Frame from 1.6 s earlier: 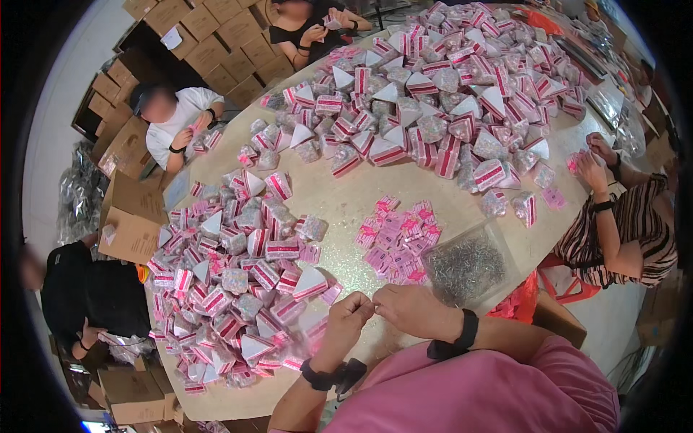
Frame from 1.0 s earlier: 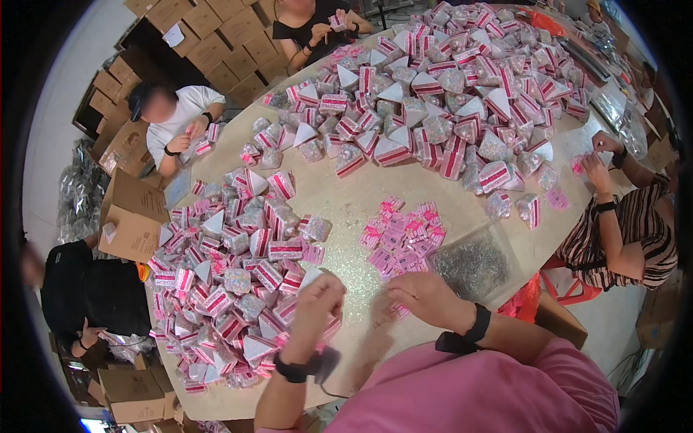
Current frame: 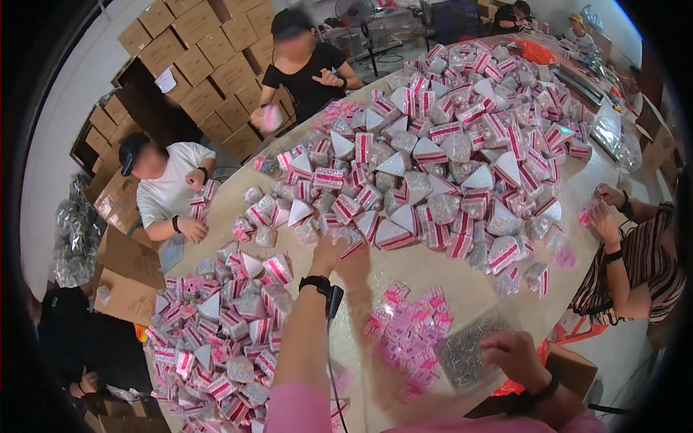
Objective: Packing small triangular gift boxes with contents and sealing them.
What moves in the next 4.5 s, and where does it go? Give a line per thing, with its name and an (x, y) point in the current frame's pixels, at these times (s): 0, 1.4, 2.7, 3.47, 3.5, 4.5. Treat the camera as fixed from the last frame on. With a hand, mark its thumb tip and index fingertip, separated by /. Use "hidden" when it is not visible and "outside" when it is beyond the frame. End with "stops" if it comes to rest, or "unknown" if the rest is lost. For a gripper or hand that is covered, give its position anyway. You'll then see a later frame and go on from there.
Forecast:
wrapped pink-striped triangular cake box: (349, 241) (327, 397) (334, 396) (339, 388) (340, 387) (358, 372)
small pink paper tag: hidden (361, 409) (363, 402) hidden hidden (378, 379)
left hand: (345, 240)/(330, 235) (355, 419)/(315, 381) (366, 409)/(306, 396) (367, 403)/(309, 393) (366, 402)/(309, 392) (366, 386)/(328, 366)
right hand: (484, 354)/(482, 348) (372, 426)/(364, 417) (377, 418)/(376, 411) (380, 399)/(375, 393) (380, 399)/(374, 392) (369, 383)/(373, 380)

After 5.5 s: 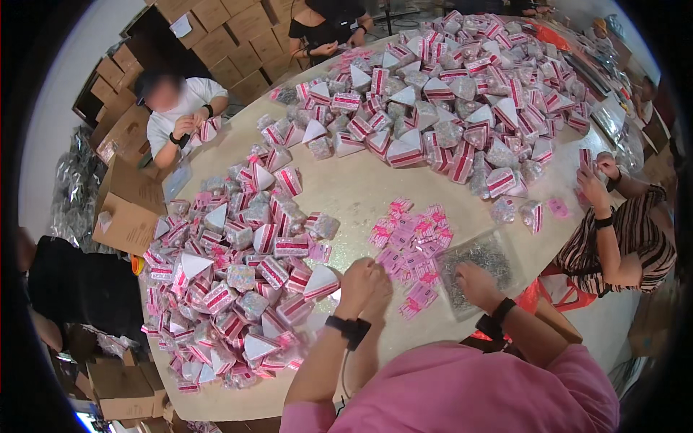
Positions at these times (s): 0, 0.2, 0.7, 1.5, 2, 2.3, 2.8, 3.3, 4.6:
small pink paper tag: hidden hidden (383, 241) (378, 262) (383, 264) (381, 267) (386, 270) (387, 271) (398, 269)
small metal pin: hidden hidden hidden hidden hidden (460, 273) (453, 254) (451, 257) (485, 262)
left hand: (377, 269)/(372, 263) (387, 244)/(374, 235) (385, 256)/(372, 241) (384, 274)/(375, 259) (394, 278)/(381, 257) (389, 269)/(386, 265) (391, 273)/(395, 272) (393, 274)/(398, 276) (402, 285)/(408, 285)
right hand: (461, 280)/(460, 272) (468, 278)/(469, 270) (475, 274)/(475, 272) (472, 291)/(469, 287) (485, 271)/(484, 273) (470, 274)/(469, 273) (458, 257)/(457, 256) (458, 262)/(457, 262) (487, 265)/(484, 268)

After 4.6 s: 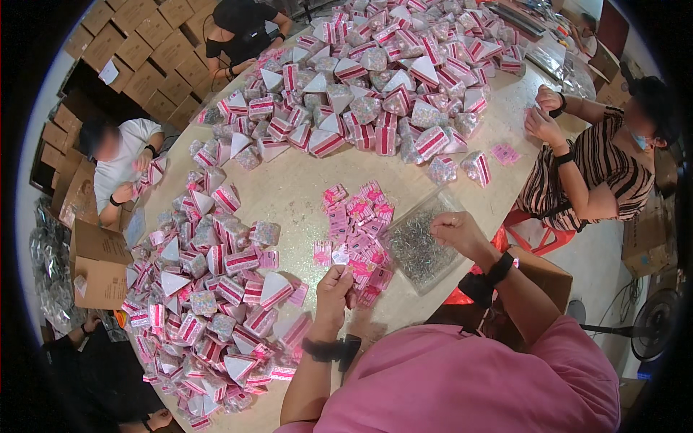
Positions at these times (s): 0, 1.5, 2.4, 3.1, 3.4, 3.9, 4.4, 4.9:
small pink paper tag: (340, 258) (355, 269) (367, 284) (348, 277) (347, 277) (350, 284) (345, 279) (344, 281)
small metal pin: (431, 227) hidden (371, 281) hidden hidden hidden hidden hidden
left hand: (349, 272)/(355, 271) (361, 279)/(362, 261) (367, 281)/(364, 276) (346, 275)/(348, 278) (345, 283)/(341, 274) (354, 293)/(347, 285) (340, 276)/(342, 286) (334, 267)/(336, 278)
right hand: (434, 230)/(432, 234) (396, 261)/(401, 269) (372, 274)/(375, 284) (355, 276)/(348, 270) (352, 273)/(351, 275) (355, 285)/(357, 288) (348, 286)/(347, 277) (353, 277)/(357, 277)

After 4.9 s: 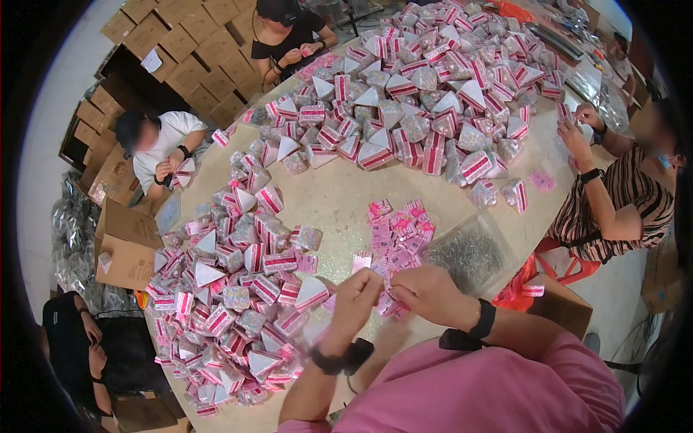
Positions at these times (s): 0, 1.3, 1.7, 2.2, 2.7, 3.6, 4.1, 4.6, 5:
wrapped pink-striped triangular cake box: hidden (334, 143) (343, 181) (342, 289) (336, 320) (290, 336) (287, 339) (289, 336) (291, 333)
small pink paper tag: (387, 292) hidden hidden (401, 284) (351, 328) hidden hidden hidden hidden
left hand: (379, 278)/(379, 288) (352, 150)/(338, 137) (345, 184)/(338, 173) (315, 292)/(336, 277) (311, 312)/(334, 297) (302, 349)/(286, 326) (305, 350)/(279, 329) (308, 347)/(281, 330) (314, 341)/(277, 328)
right hand: (396, 289)/(399, 289) (440, 260)/(441, 262) (430, 262)/(432, 260) (405, 289)/(403, 286) (356, 323)/(349, 321) (311, 343)/(306, 341) (313, 345)/(310, 343) (313, 344)/(314, 342) (318, 343)/(314, 342)

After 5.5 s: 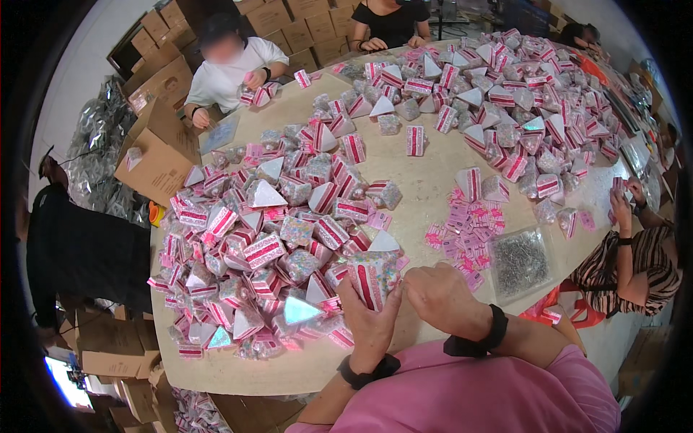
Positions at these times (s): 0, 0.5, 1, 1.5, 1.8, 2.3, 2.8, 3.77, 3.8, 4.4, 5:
left hand: (398, 289)/(357, 270) (402, 293)/(367, 270) (217, 263)/(193, 264) (394, 272)/(390, 258) (430, 247)/(418, 240) (429, 238)/(415, 235) (425, 249)/(419, 231) (444, 264)/(446, 242) (444, 264)/(444, 242) (460, 269)/(454, 247) (461, 277)/(454, 252)
right hand: (411, 289)/(414, 288) (405, 284)/(406, 276) (472, 260)/(472, 261) (499, 275)/(499, 275) (503, 274)/(503, 274) (509, 274)/(505, 270) (519, 266)/(518, 265) (526, 267)/(522, 249) (528, 265)/(525, 245) (521, 268)/(520, 257) (522, 262)/(520, 262)

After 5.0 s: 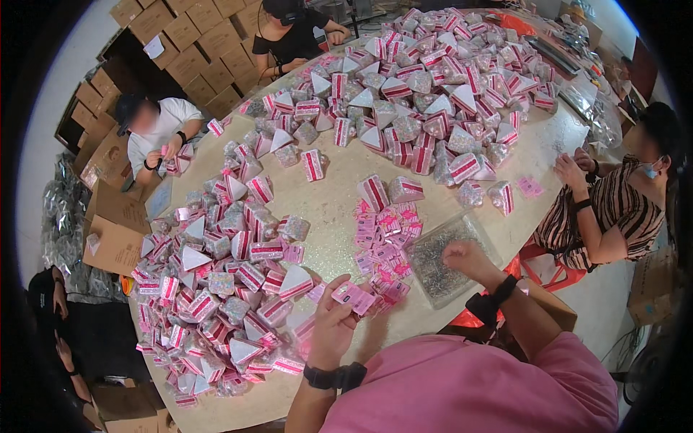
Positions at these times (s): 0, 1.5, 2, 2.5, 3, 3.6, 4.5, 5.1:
small pink paper tag: (353, 297) (356, 300) (355, 303) (355, 304) (361, 308) (384, 299) (388, 296) (387, 294)
left hand: (349, 304)/(348, 277) (351, 306)/(353, 284) (350, 306)/(352, 286) (350, 307)/(352, 288) (352, 307)/(355, 288) (401, 296)/(403, 297) (405, 289)/(409, 292) (403, 287)/(407, 289)
right hand: (446, 260)/(445, 259) (453, 256)/(452, 254) (454, 253)/(455, 254) (455, 252)/(453, 253) (454, 252)/(452, 255) (408, 284)/(406, 286) (416, 269)/(412, 273) (410, 273)/(411, 276)

